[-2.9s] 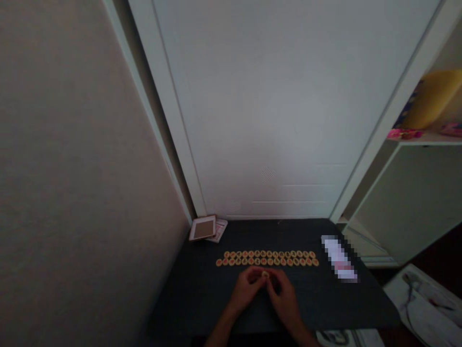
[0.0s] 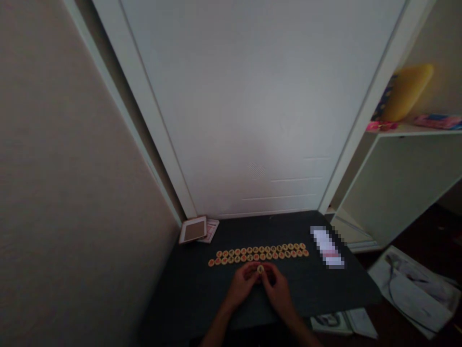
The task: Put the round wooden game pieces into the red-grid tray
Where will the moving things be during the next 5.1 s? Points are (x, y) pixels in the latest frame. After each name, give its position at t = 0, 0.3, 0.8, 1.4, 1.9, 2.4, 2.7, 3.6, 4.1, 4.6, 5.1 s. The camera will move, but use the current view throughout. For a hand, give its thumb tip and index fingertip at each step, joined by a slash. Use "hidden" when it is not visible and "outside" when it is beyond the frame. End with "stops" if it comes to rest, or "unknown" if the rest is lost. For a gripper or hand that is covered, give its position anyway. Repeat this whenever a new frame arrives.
round wooden game piece: (261, 269) (260, 269) (260, 271) (260, 269) (262, 271) (263, 271) (263, 270) (261, 272) (261, 267) (261, 269) (220, 245)
left hand: (263, 272)/(263, 266) (263, 274)/(262, 267) (261, 270)/(261, 269) (265, 276)/(265, 267) (265, 276)/(265, 266) (266, 277)/(266, 268) (266, 275)/(266, 268) (262, 269)/(263, 267) (263, 267)/(262, 267) (264, 272)/(263, 267) (223, 246)/(223, 243)

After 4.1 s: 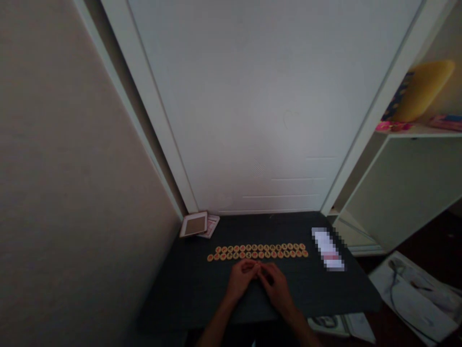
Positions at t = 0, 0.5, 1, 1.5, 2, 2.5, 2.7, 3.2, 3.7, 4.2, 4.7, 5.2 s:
round wooden game piece: (258, 265) (258, 267) (219, 241) (212, 247) stops
square box lid with brown inside: (194, 225) (194, 225) (194, 225) (194, 225) (194, 225) (194, 225) (194, 225) (194, 225) (194, 223) (195, 222) (246, 237) (257, 244)
left hand: (260, 266)/(259, 265) (261, 270)/(261, 265) (222, 242)/(221, 240) (212, 246)/(212, 245) (208, 262)/(212, 245) (208, 262)/(212, 247) (209, 261)/(211, 247) (206, 257)/(206, 244) (200, 235)/(197, 229) (195, 232)/(196, 231) (237, 260)/(245, 256) (224, 245)/(229, 235)
right hand: (259, 275)/(256, 265) (260, 274)/(258, 264) (263, 271)/(261, 267) (264, 270)/(261, 269) (284, 256)/(282, 253) (288, 257)/(292, 242) (284, 257)/(288, 242) (284, 257)/(288, 245) (291, 267)/(289, 266) (285, 267)/(283, 266) (262, 253)/(264, 238) (271, 262)/(270, 249)

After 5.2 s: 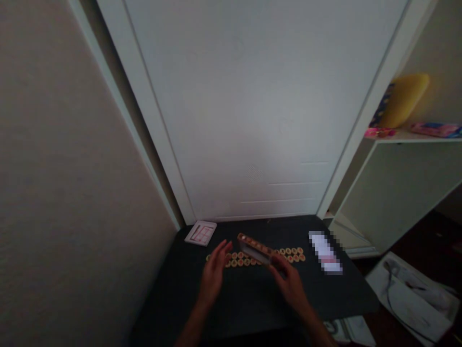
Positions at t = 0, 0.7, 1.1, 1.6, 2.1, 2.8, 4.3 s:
square box lid with brown inside: (256, 250) (259, 228) (253, 228) stops
red-grid tray: (201, 232) (201, 232) (201, 232) (220, 233) (237, 234) (260, 294) (259, 293)
left hand: (223, 252)/(228, 242) (204, 243)/(216, 240) (204, 238)/(200, 235) unknown
right hand: (271, 267)/(269, 255) (271, 234)/(269, 232) (261, 227)/(261, 231) (265, 232)/(264, 231) (261, 235)/(258, 235) (272, 280)/(265, 277) (286, 305)/(281, 276)

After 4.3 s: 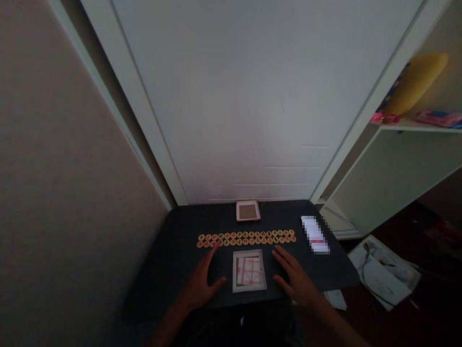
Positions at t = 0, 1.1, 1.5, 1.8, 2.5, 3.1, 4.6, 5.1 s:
round wooden game piece: (263, 233) (263, 234) (264, 227) (266, 225) (268, 221) (277, 242) (250, 268) (250, 267)
left hand: (225, 280)/(219, 248) (209, 279)/(215, 268) (209, 279)/(215, 268) (209, 279)/(215, 268) (209, 278)/(215, 268) (209, 277)/(214, 268) (251, 275)/(252, 266) (251, 274)/(254, 263)
right hand: (275, 282)/(272, 257) (264, 235)/(262, 235) (266, 225)/(265, 225) (266, 227)/(266, 226) (269, 225)/(268, 221) (279, 244)/(278, 240) (253, 277)/(249, 265) (255, 272)/(251, 264)

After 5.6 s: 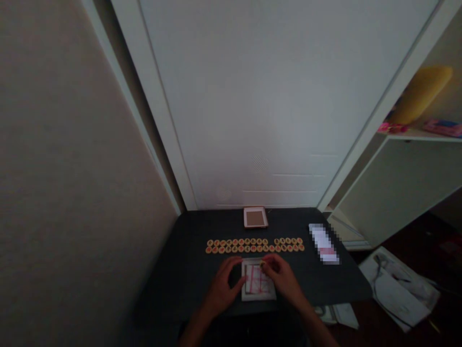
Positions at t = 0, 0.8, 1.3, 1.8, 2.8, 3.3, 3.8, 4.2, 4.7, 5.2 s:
round wooden game piece: (263, 263) (245, 264) (249, 264) (245, 265) (244, 263) (244, 263) (244, 262) (243, 262) (243, 262) (242, 267)
left hand: (244, 276)/(244, 262) (245, 287)/(245, 263) (242, 281)/(244, 267) (242, 280)/(244, 269) (244, 267)/(248, 258) (243, 267)/(248, 258) (244, 267)/(249, 264) (243, 267)/(248, 262) (243, 266)/(245, 260) (242, 288)/(242, 261)
right hand: (263, 265)/(263, 264) (246, 264)/(248, 267) (251, 266)/(249, 267) (249, 270)/(245, 271) (271, 273)/(269, 268) stops

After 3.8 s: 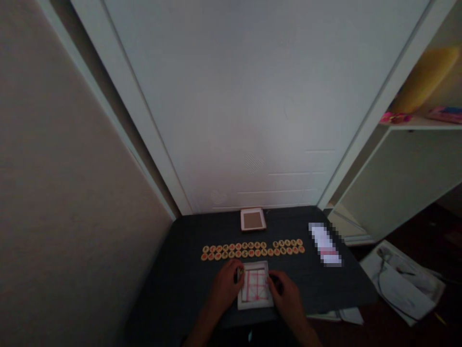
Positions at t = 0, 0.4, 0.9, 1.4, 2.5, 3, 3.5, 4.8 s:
round wooden game piece: (245, 254) (245, 254) (245, 254) (245, 254) (245, 254) (245, 255) (245, 263) (260, 268)
left hand: (241, 275)/(247, 271) (240, 275)/(246, 269) (240, 274)/(243, 267) (239, 298)/(239, 268) (237, 324)/(236, 270) (238, 328)/(236, 272) (235, 334)/(233, 275) (248, 281)/(250, 270)
right hand: (270, 280)/(268, 276) (270, 280)/(268, 276) (271, 278)/(267, 275) (272, 280)/(268, 274) (249, 263)/(244, 255) (245, 270)/(242, 260) (245, 264)/(245, 265) (262, 276)/(259, 262)

